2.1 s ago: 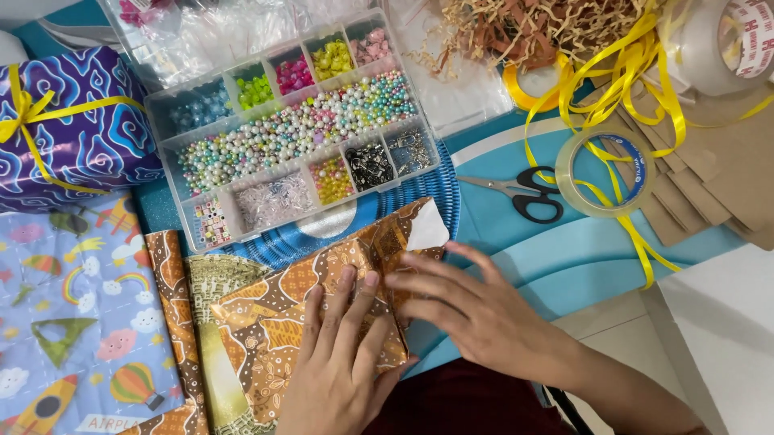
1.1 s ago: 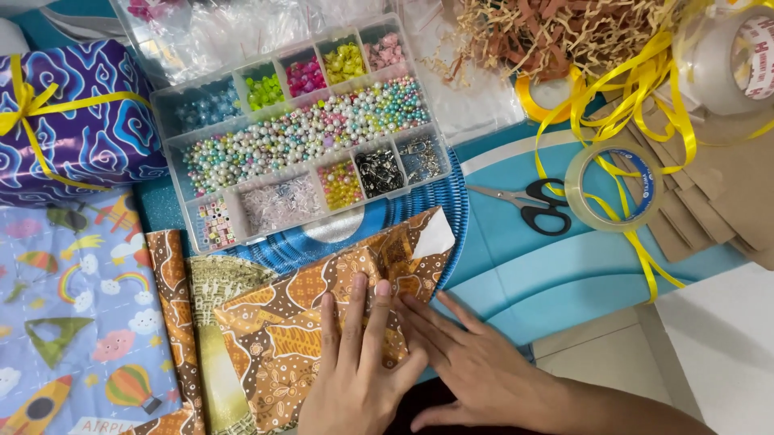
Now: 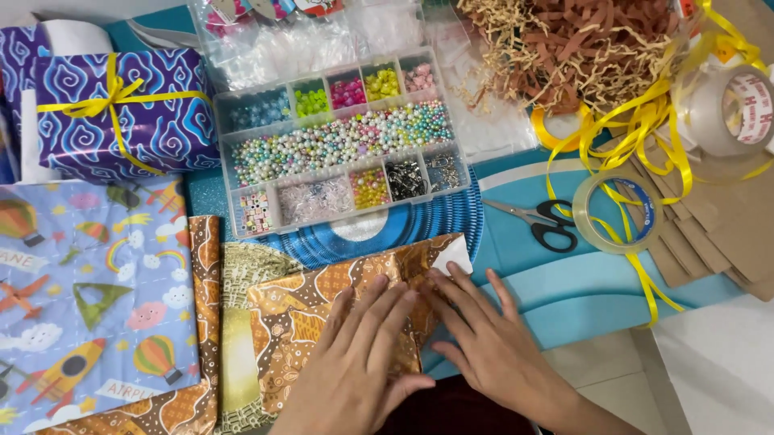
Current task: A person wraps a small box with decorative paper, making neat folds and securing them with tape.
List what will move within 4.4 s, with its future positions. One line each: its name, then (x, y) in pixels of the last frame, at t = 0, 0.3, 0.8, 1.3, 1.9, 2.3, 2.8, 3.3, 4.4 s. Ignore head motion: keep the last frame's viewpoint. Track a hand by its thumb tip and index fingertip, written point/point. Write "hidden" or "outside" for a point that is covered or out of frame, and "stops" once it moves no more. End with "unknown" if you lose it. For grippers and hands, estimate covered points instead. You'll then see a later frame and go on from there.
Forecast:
left hand: (441, 382)/(413, 291) (427, 339)/(404, 269) (420, 325)/(408, 307) (441, 340)/(414, 305) (437, 332)/(410, 294) (441, 333)/(413, 293) (440, 333)/(411, 295) (439, 332)/(413, 303) (432, 329)/(409, 300)
right hand: (429, 349)/(424, 289) (422, 339)/(405, 294) (430, 316)/(438, 303) (413, 259)/(409, 229) (402, 271)/(403, 268) (408, 277)/(402, 268) (415, 290)/(405, 284) (417, 308)/(433, 312) (433, 292)/(419, 271)

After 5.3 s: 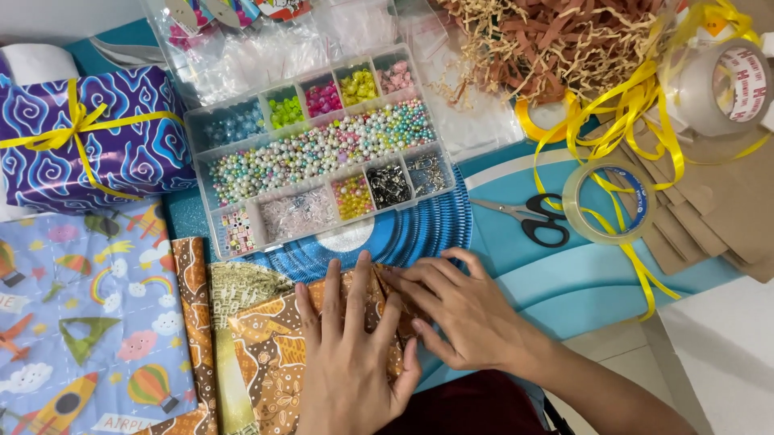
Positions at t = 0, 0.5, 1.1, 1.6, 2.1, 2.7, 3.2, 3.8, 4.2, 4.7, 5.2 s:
left hand: (417, 341)/(397, 295) (409, 343)/(400, 305) (403, 341)/(395, 315) (408, 345)/(394, 323) (406, 347)/(394, 321) (446, 368)/(415, 303) (437, 347)/(411, 302) (445, 337)/(406, 299) (450, 328)/(408, 299) (442, 353)/(419, 311) (285, 405)/(175, 356)
right hand: (410, 318)/(386, 277) (402, 345)/(383, 290) (393, 327)/(376, 277) (398, 335)/(381, 276) (417, 333)/(407, 276) (438, 298)/(432, 285) (439, 302)/(434, 289) (443, 304)/(429, 288) (447, 300)/(409, 276) (426, 305)/(394, 281) (415, 330)/(405, 293)

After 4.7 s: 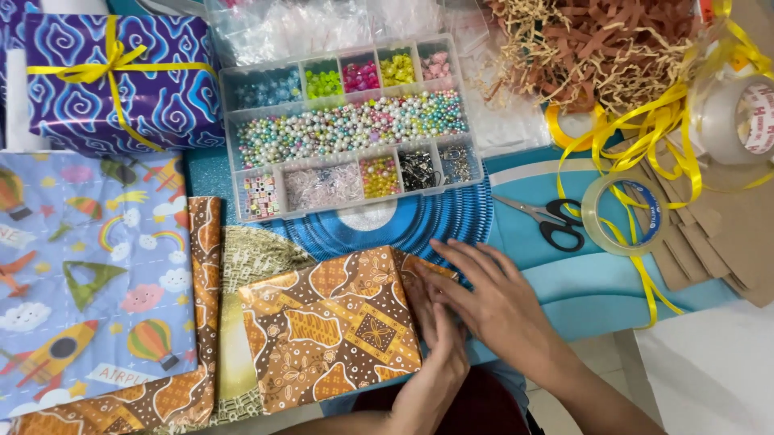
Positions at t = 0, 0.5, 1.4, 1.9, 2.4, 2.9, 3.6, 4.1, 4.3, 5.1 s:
small box wrapped in orange-brown batik paper: (330, 329) (332, 331) (371, 297) (390, 289) (394, 288) (389, 312) (405, 341) (362, 382) (394, 370) (388, 282)
left hand: (459, 340)/(440, 298) (296, 377)/(190, 315) (419, 398)/(408, 365) (386, 363)/(403, 352) (373, 381)/(375, 403) (375, 391)/(370, 388) (326, 363)/(361, 340) (351, 366)/(341, 341) (359, 359)/(362, 332) (426, 372)/(425, 318)
right hand: (444, 293)/(419, 265) (429, 318)/(426, 279) (445, 384)/(434, 361) (434, 388)/(424, 372) (439, 382)/(433, 376) (454, 357)/(441, 348) (426, 384)/(436, 354) outside/(427, 293) (438, 388)/(420, 254) (423, 280)/(430, 240)

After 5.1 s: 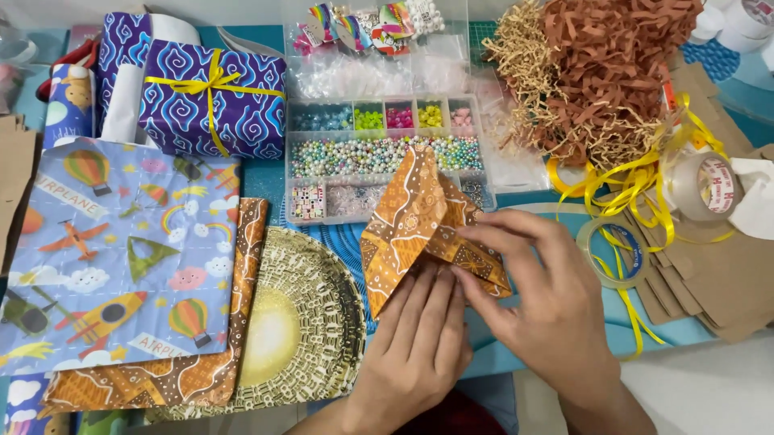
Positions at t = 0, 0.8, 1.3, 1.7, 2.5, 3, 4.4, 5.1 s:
left hand: (463, 332)/(461, 293) (514, 339)/(473, 251) (513, 328)/(477, 234) (488, 301)/(485, 256) (501, 334)/(458, 270) (494, 325)/(477, 266) (489, 319)/(488, 290) (486, 312)/(485, 298)
right hand: (462, 261)/(473, 227) (527, 219)/(540, 239) (529, 307)/(534, 246) (502, 321)/(502, 266) (493, 341)/(490, 275) (491, 343)/(494, 272) (463, 252)/(474, 258) (469, 219)/(462, 213)

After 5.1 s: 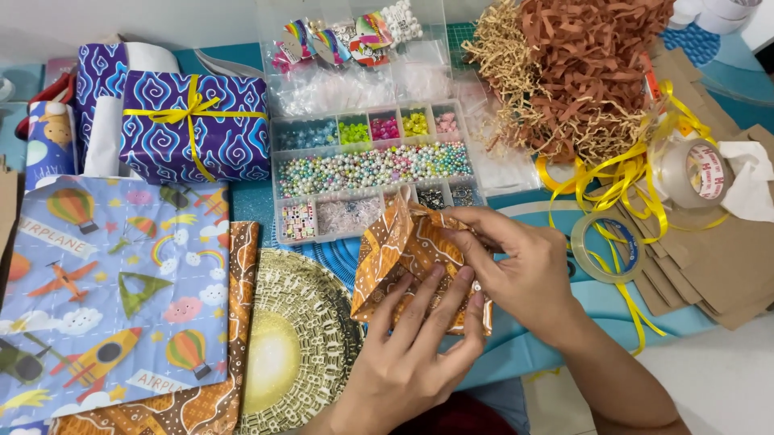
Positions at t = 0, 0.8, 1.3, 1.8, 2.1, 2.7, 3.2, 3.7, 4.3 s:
small box wrapped in orange-brown batik paper: (421, 275) (423, 280) (422, 272) (423, 269) (427, 272) (427, 274) (425, 279) (425, 281) (429, 291)
left hand: (476, 328)/(475, 313) (484, 319)/(476, 311) (470, 356)/(452, 316) (385, 295)/(354, 224) (389, 281)/(370, 231) (425, 315)/(407, 271) (431, 320)/(416, 272) (411, 262)/(400, 231) (406, 264)/(422, 244)
right hand: (455, 231)/(448, 225) (425, 199)/(419, 196) (498, 353)/(473, 299) (433, 341)/(435, 306) (434, 330)/(429, 299) (439, 327)/(431, 295) (468, 291)/(494, 239) (431, 280)/(432, 224) (415, 272)/(412, 249)

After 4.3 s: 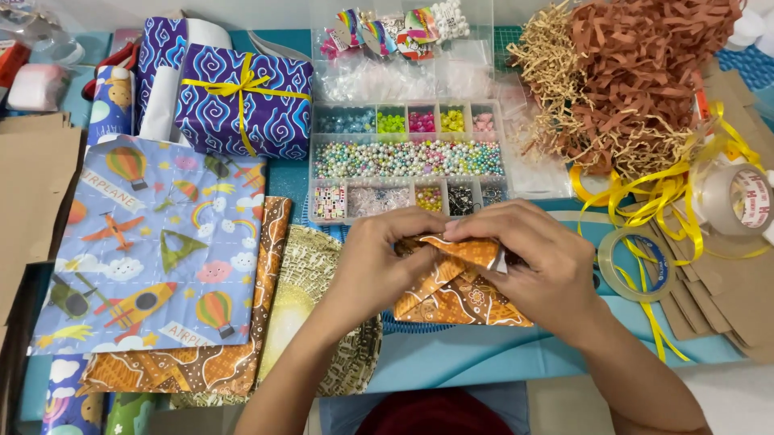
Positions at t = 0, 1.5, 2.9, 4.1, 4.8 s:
small box wrapped in orange-brown batik paper: (460, 278) (473, 286) stops
left hand: (438, 252)/(456, 234) (459, 254)/(474, 241) (475, 259)/(476, 246) (466, 249)/(453, 265) (478, 256)/(471, 254)
right hand: (450, 256)/(450, 233) (490, 241)/(471, 226) (485, 241)/(510, 238) (447, 250)/(503, 185) (504, 220)/(539, 166)

